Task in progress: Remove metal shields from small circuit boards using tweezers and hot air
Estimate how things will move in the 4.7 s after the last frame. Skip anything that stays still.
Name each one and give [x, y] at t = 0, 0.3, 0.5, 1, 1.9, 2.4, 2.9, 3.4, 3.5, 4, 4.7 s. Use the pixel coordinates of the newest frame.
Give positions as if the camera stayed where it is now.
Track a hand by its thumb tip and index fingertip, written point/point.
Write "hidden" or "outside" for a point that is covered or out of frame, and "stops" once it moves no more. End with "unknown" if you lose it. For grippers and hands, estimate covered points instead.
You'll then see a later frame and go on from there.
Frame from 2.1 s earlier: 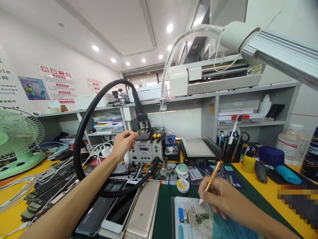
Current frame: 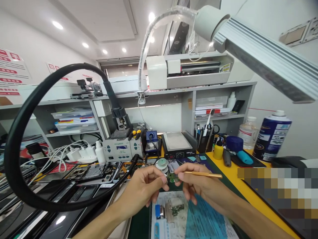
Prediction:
small green circuit board: [172, 178] [171, 181] [171, 181] [170, 190] [171, 190] [170, 190] [171, 189] [171, 189] [171, 189] [171, 190] [168, 187]
left hand: [171, 177]/[165, 185] [169, 176]/[166, 182] [168, 177]/[166, 183] [164, 189]/[167, 189] [162, 192]/[166, 192] [162, 191]/[166, 189] [162, 193]/[166, 187] [162, 192]/[166, 189] [162, 192]/[167, 189] [162, 192]/[167, 189] [165, 188]/[165, 203]
right hand: [177, 173]/[176, 176] [175, 174]/[175, 181] [175, 176]/[175, 183] [175, 184]/[175, 180] [176, 183]/[175, 180] [176, 182]/[175, 180] [175, 181]/[175, 180] [175, 181]/[175, 180] [175, 181]/[175, 180] [176, 181]/[176, 179] [174, 177]/[175, 181]

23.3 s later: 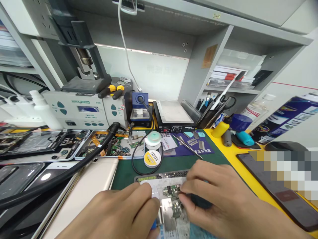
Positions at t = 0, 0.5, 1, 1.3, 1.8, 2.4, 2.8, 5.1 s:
right hand: [187, 188]/[186, 199] [186, 191]/[187, 203] [185, 191]/[185, 201] [184, 191]/[183, 198] [184, 190]/[183, 199] [185, 191]/[183, 199] [186, 191]/[183, 200] [202, 145]/[198, 147]

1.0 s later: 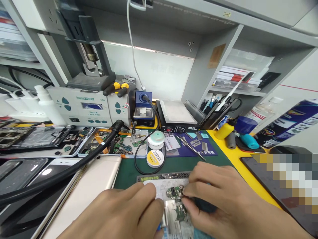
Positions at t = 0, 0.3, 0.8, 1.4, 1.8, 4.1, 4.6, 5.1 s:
metal tweezers: [191, 147] [191, 147] [191, 147] [191, 147] [191, 147] [193, 147] [193, 148] [186, 142]
right hand: [190, 193]/[189, 203] [188, 193]/[187, 200] [188, 193]/[187, 201] [189, 193]/[187, 202] [190, 193]/[187, 202] [207, 146]/[202, 149] [209, 142]/[205, 149] [194, 146]/[195, 151]

